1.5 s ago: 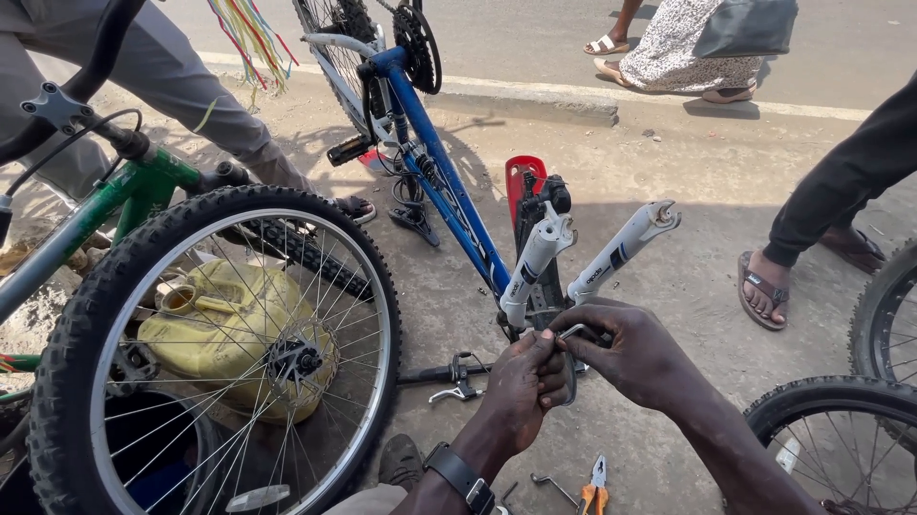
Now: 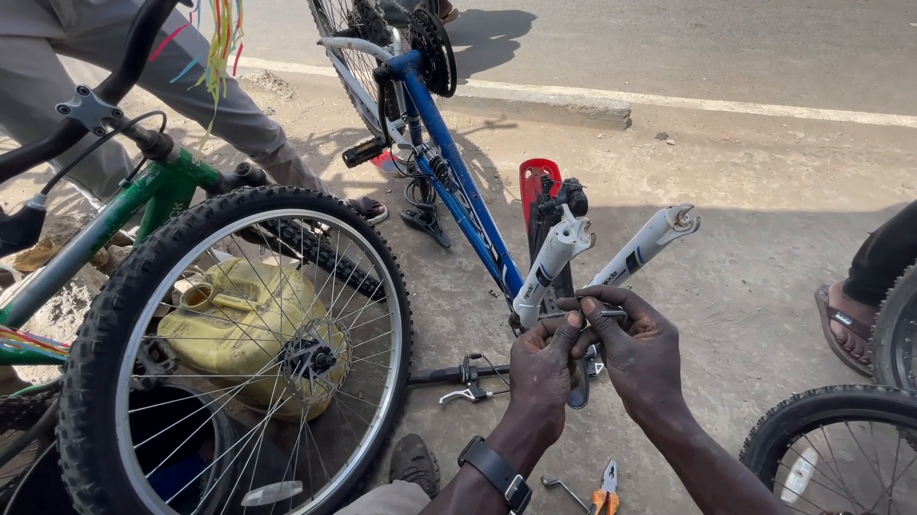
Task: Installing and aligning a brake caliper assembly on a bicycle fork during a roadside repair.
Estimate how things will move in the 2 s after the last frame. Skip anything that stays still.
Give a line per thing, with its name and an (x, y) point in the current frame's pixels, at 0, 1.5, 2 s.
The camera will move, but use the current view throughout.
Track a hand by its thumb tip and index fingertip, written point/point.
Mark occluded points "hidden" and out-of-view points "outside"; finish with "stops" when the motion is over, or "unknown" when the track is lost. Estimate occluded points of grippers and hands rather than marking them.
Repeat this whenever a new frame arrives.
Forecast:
right hand: (587, 304)/(580, 296) (579, 324)/(576, 302) (580, 315)/(579, 299)

